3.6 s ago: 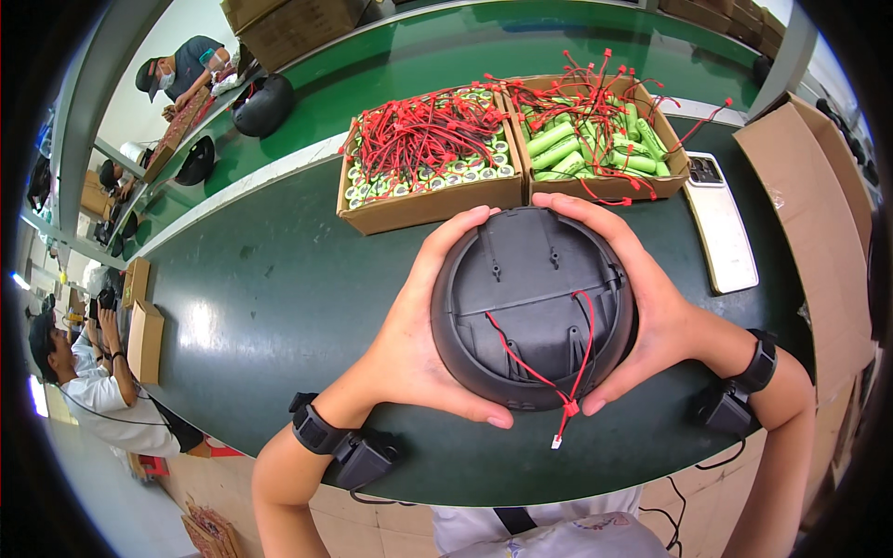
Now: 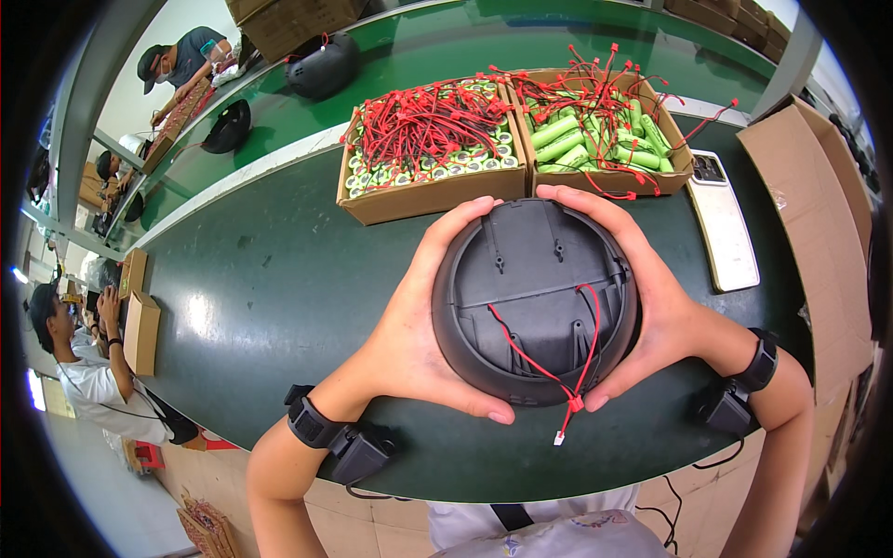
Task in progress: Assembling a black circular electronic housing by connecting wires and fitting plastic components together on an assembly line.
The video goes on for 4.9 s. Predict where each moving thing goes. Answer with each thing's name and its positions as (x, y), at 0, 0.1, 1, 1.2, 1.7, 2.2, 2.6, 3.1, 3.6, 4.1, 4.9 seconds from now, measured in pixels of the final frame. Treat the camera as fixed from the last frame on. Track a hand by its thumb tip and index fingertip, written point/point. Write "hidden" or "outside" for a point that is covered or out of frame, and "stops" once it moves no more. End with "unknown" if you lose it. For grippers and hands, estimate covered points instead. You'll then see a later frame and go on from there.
round black housing with red wires: hidden (536, 301) (533, 304) (530, 303) (562, 301) (579, 296) (582, 21) (548, 22) (570, 32) (600, 32) (600, 32)
black half-shell housing with wires: (227, 127) (227, 127) (227, 127) (227, 127) (227, 127) (227, 127) (227, 127) (227, 127) (227, 127) (227, 127) (218, 145)

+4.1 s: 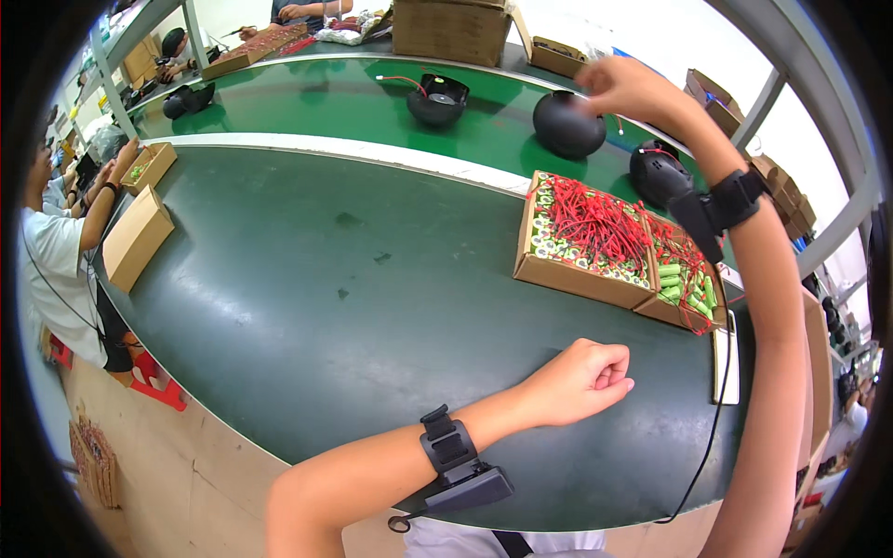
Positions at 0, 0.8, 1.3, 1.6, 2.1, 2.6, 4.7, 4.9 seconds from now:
black half-shell housing with wires: (438, 100) (461, 118) (623, 296) (637, 369) (630, 389) (632, 384) (651, 418) (645, 416)
left hand: (633, 385)/(609, 384) (635, 383)/(617, 380) (610, 308)/(624, 326) (612, 317)/(609, 316) (627, 376)/(609, 317) (621, 441)/(627, 393) (643, 462)/(633, 463) (644, 462)/(634, 459)
right hand: (590, 113)/(591, 87) (473, 115)/(486, 92) (647, 319)/(686, 260) (639, 423)/(671, 394) (626, 453)/(642, 433) (665, 422)/(676, 414) (687, 372)/(671, 369) (678, 407)/(688, 390)

